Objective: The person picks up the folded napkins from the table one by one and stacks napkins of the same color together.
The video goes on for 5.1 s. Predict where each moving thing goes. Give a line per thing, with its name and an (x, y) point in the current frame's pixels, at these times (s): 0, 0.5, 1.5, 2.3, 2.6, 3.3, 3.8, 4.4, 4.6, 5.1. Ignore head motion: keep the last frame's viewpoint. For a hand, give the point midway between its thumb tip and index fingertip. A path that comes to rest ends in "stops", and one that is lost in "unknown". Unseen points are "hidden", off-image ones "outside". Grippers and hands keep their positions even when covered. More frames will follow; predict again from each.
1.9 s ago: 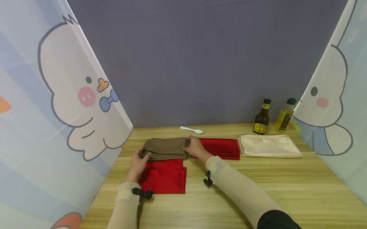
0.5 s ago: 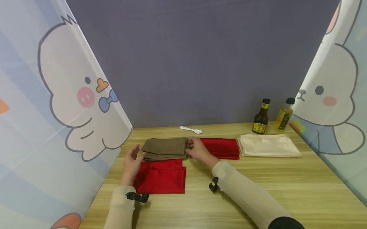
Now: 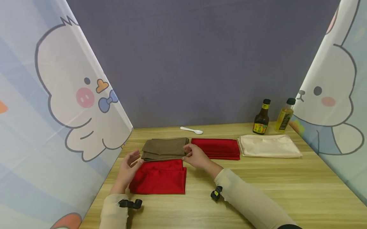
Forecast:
left hand: (138, 158) (137, 162) (139, 169) (144, 172) (144, 173) (144, 175) (144, 176) (145, 174) (144, 173) (142, 170)
right hand: (182, 156) (178, 163) (179, 170) (181, 172) (183, 174) (184, 178) (185, 179) (186, 178) (185, 177) (183, 171)

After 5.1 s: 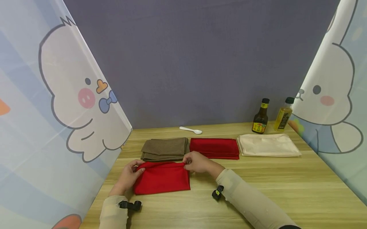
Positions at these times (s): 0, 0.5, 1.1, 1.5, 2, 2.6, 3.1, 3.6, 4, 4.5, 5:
folded red napkin: (163, 177) (164, 175) (166, 172) (167, 170) (169, 167) (174, 166) (181, 163) (189, 158) (194, 154) (199, 151) (202, 149)
left hand: (142, 170) (141, 168) (141, 166) (141, 164) (143, 162) (148, 160) (155, 158) (163, 153) (169, 149) (174, 145) (178, 143)
right hand: (183, 171) (183, 166) (185, 163) (186, 159) (188, 157) (193, 155) (200, 153) (208, 147) (214, 144) (219, 141) (223, 140)

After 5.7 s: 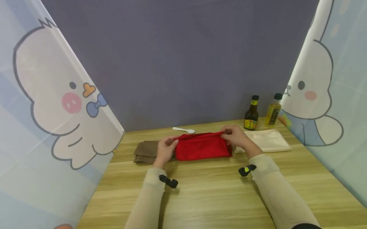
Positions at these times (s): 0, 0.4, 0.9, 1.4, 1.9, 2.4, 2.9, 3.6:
folded red napkin: (202, 146) (204, 146) (205, 147) (207, 148) (209, 147) stops
left hand: (177, 140) (181, 139) (182, 140) (184, 140) (186, 141) (191, 144) stops
right hand: (222, 136) (224, 136) (225, 138) (227, 138) (228, 138) stops

